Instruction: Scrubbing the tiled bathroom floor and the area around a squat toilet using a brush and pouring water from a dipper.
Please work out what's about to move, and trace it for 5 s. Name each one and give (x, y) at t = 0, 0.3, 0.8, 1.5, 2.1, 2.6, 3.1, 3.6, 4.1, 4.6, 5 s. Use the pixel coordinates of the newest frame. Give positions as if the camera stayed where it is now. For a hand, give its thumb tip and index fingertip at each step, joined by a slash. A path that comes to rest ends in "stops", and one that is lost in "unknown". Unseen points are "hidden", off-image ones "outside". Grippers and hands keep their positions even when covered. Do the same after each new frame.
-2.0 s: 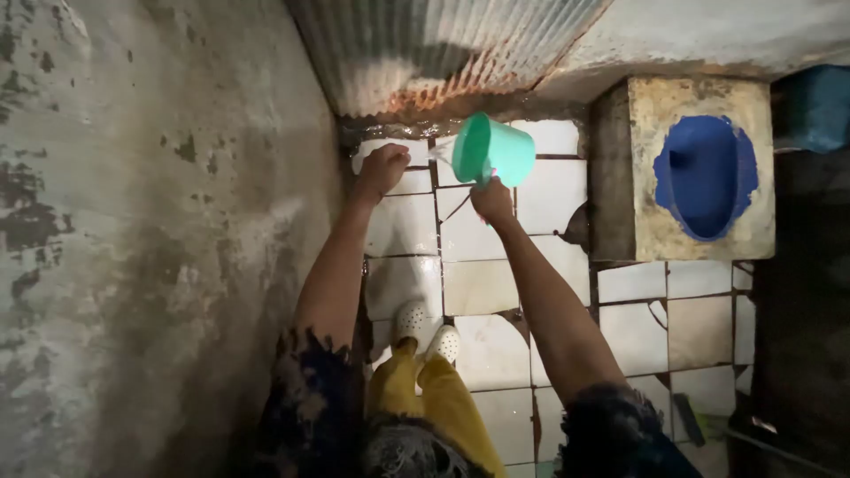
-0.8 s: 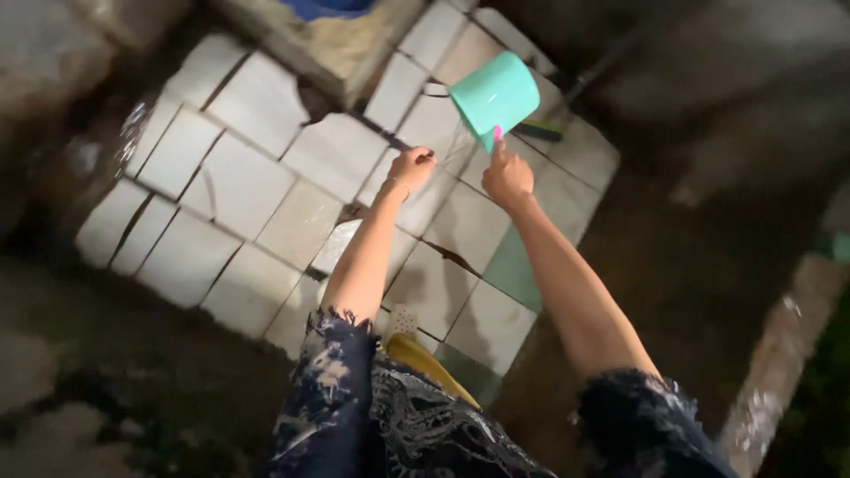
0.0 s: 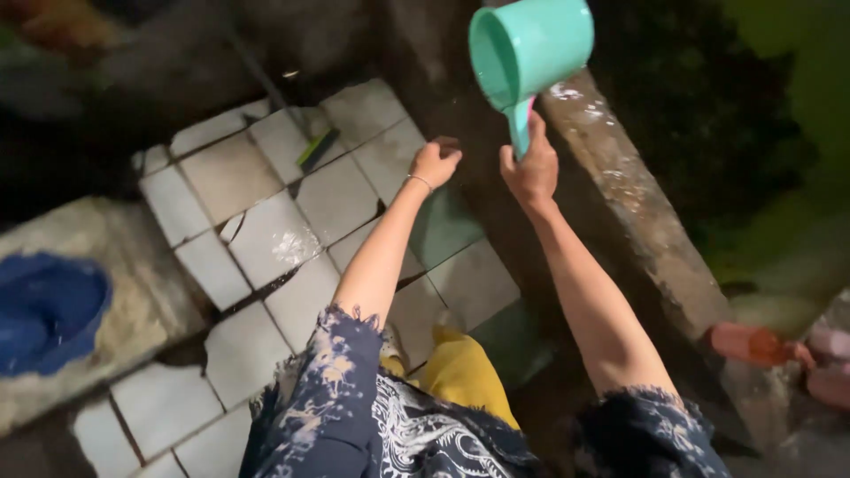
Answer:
mint green water dipper: (530, 50) (683, 57) (581, 184) (562, 115) (611, 81) (549, 245) (551, 460) outside outside outside outside
left hand: (460, 151)/(457, 141) (553, 143)/(552, 129) (569, 109)/(566, 92) (577, 100)/(569, 96) (540, 164)/(539, 163) (493, 284)/(484, 282) (493, 455)/(490, 446) outside outside outside outside
right hand: (509, 145)/(530, 106) (630, 115)/(647, 110) (563, 197)/(572, 199) (559, 146)/(556, 154) (580, 113)/(580, 131) (512, 280)/(515, 294) outside outside outside outside outside

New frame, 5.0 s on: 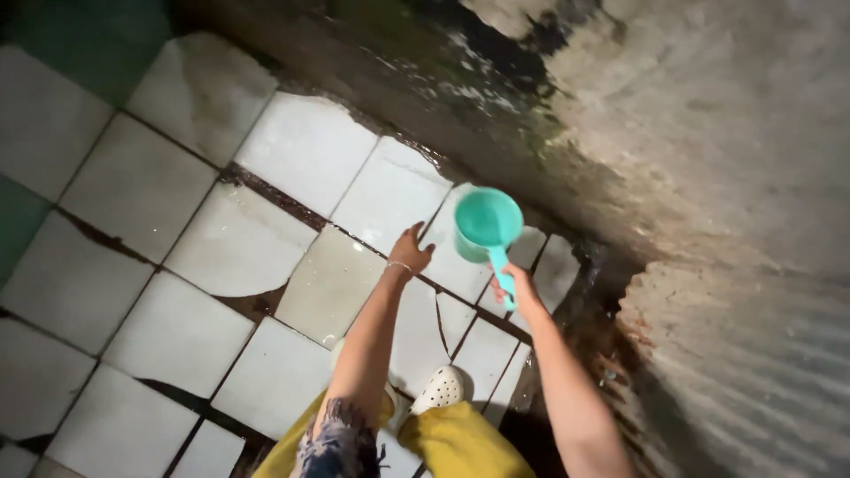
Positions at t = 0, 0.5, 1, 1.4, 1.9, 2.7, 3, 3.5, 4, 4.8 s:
mint green water dipper: (487, 228) (495, 231) (288, 100) (87, 137) outside hidden hidden outside outside hidden
left hand: (434, 247)/(421, 220) (401, 219)/(387, 197) (238, 205)/(220, 189) (85, 246)/(68, 230) outside unknown
right hand: (503, 265)/(489, 267) (446, 240)/(469, 239) (260, 189)/(287, 144) (118, 233)/(126, 175) outside unknown

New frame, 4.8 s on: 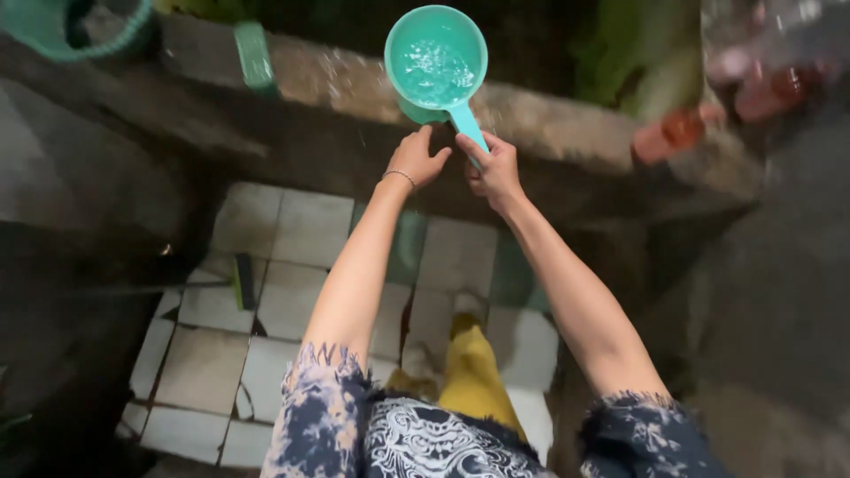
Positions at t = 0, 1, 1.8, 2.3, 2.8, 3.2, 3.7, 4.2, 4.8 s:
mint green water dipper: (436, 65) (581, 438) (558, 380) (555, 369) (509, 332) (559, 328) (412, 239) (396, 205) (377, 86)
left hand: (450, 151)/(433, 124) (548, 409)/(543, 384) (520, 384)/(516, 363) (513, 366)/(509, 347) (460, 354)/(450, 335) (451, 336)/(438, 319) (387, 319)/(375, 301) (381, 277)/(367, 254) (390, 156)/(368, 119)
right hand: (463, 135)/(464, 141) (578, 461)/(579, 472) (559, 395)/(555, 394) (526, 376)/(545, 377) (534, 357)/(532, 359) (530, 346)/(535, 351) (406, 296)/(417, 268) (417, 259)/(418, 225) (416, 133)/(420, 108)

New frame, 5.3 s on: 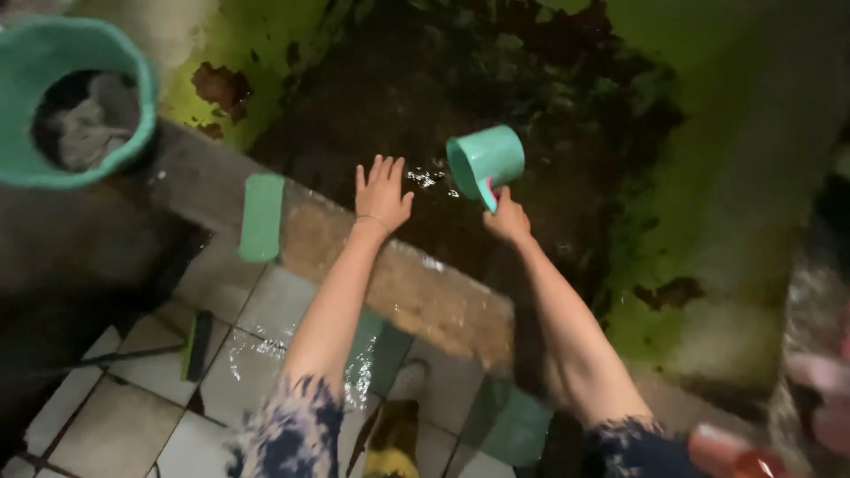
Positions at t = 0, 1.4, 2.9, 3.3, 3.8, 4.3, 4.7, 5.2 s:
mint green water dipper: (485, 162) (385, 154) (359, 250) stops
long-handled green floor brush: (100, 360) (100, 360) outside (20, 285) (248, 282) (292, 283) (300, 294) (325, 294)
left hand: (411, 194)/(399, 156) (376, 207)/(344, 171) outside outside (185, 328)/(184, 329) (253, 341)/(244, 358) (266, 323)/(263, 338) (291, 318)/(287, 332)
right hand: (487, 212)/(497, 192) (427, 221)/(435, 222) outside outside outside outside outside (158, 464)/outside

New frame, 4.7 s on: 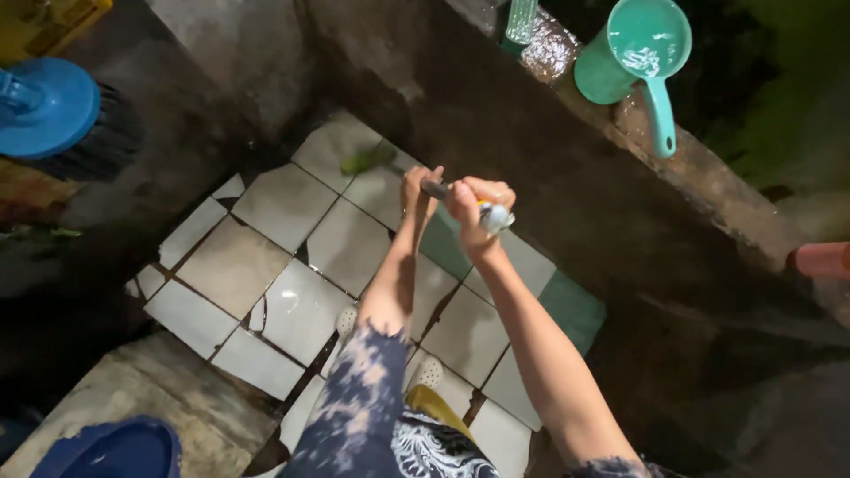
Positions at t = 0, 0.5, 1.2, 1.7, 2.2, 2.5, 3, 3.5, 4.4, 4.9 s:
long-handled green floor brush: (425, 186) (451, 190) (469, 173) (481, 171) (426, 183) (381, 208) (307, 232) (271, 221) (195, 258) (148, 292)
left hand: (441, 167)/(432, 183) (460, 169)/(449, 184) (478, 165)/(465, 171) (491, 170)/(479, 173) (447, 184)/(440, 186) (401, 184)/(392, 202) (342, 200)/(339, 216) (316, 186)/(314, 200) (249, 216)/(253, 224) (213, 232)/(222, 247)
right hand: (462, 182)/(462, 211) (474, 155)/(487, 188) (496, 161)/(506, 191) (521, 140)/(524, 167) (489, 185)/(497, 209) (412, 196)/(429, 218) (325, 214)/(356, 232) (278, 184)/(313, 202) (195, 223)/(242, 237) (187, 240)/(233, 246)

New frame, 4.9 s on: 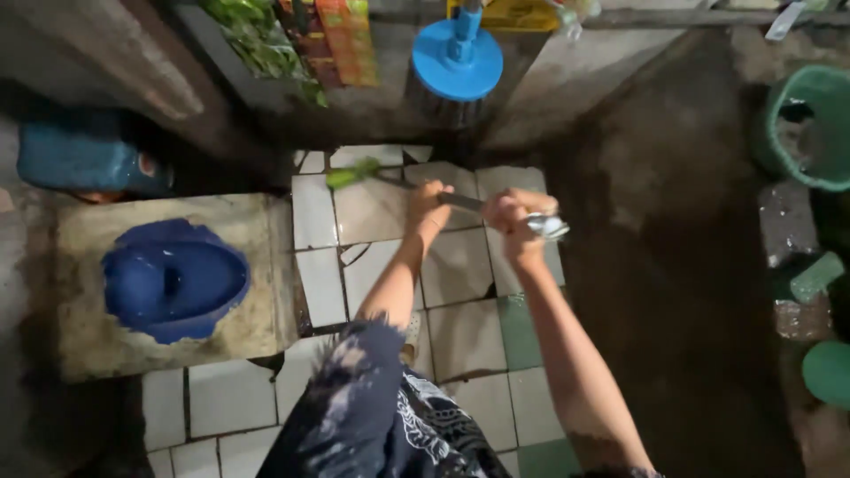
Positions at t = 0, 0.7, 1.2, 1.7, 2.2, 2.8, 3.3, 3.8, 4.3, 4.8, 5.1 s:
long-handled green floor brush: (438, 197) (447, 211) (422, 244) (398, 257) (392, 265) (402, 273) (481, 249) (473, 253) (465, 285) (440, 258) (449, 267)
left hand: (453, 185)/(444, 198) (460, 197)/(453, 206) (430, 244)/(429, 233) (404, 236)/(399, 247) (395, 244)/(390, 257) (414, 252)/(406, 261) (481, 260)/(474, 269) (496, 249)/(488, 248) (485, 266)/(473, 276) (462, 246)/(452, 257) (467, 252)/(457, 260)
right hand: (515, 199)/(521, 227) (500, 228)/(507, 245) (497, 242)/(506, 257) (461, 257)/(468, 274) (430, 264)/(447, 282) (430, 285)/(427, 301) (538, 220)/(546, 247) (505, 254)/(504, 275) (487, 295)/(487, 304) (469, 282)/(474, 293) (482, 280)/(488, 294)

